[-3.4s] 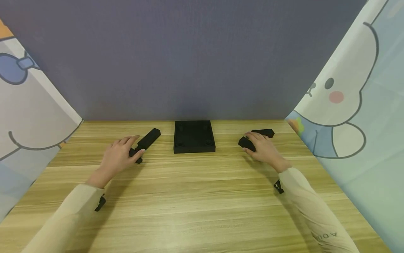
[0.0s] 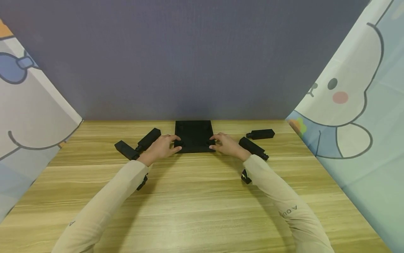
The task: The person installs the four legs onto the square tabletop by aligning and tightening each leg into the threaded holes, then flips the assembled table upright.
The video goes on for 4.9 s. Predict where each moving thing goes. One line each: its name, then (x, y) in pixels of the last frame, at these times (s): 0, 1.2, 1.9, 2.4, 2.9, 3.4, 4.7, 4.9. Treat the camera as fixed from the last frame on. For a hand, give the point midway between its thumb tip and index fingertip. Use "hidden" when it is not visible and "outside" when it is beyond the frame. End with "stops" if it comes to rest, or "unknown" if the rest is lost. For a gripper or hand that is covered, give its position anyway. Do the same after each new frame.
black square tabletop: (194, 136) (194, 142) (195, 145) stops
left hand: (179, 145) (179, 152) (179, 157) (180, 158) stops
right hand: (209, 145) (210, 151) (211, 156) (212, 157) (212, 157) (215, 154) (243, 140) (245, 141)

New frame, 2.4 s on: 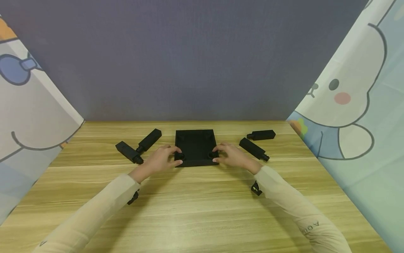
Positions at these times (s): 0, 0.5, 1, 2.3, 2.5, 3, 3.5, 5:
right hand: (212, 158) (212, 158) (216, 155) (243, 141) (245, 141) (245, 142) (245, 143) (246, 133)

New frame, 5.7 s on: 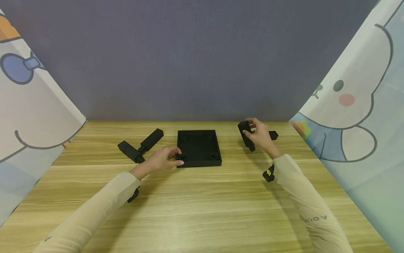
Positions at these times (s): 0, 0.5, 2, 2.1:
black threaded table leg: (247, 136) (238, 133) (217, 120) (216, 120)
right hand: (246, 125) (238, 123) (220, 110) (219, 110)

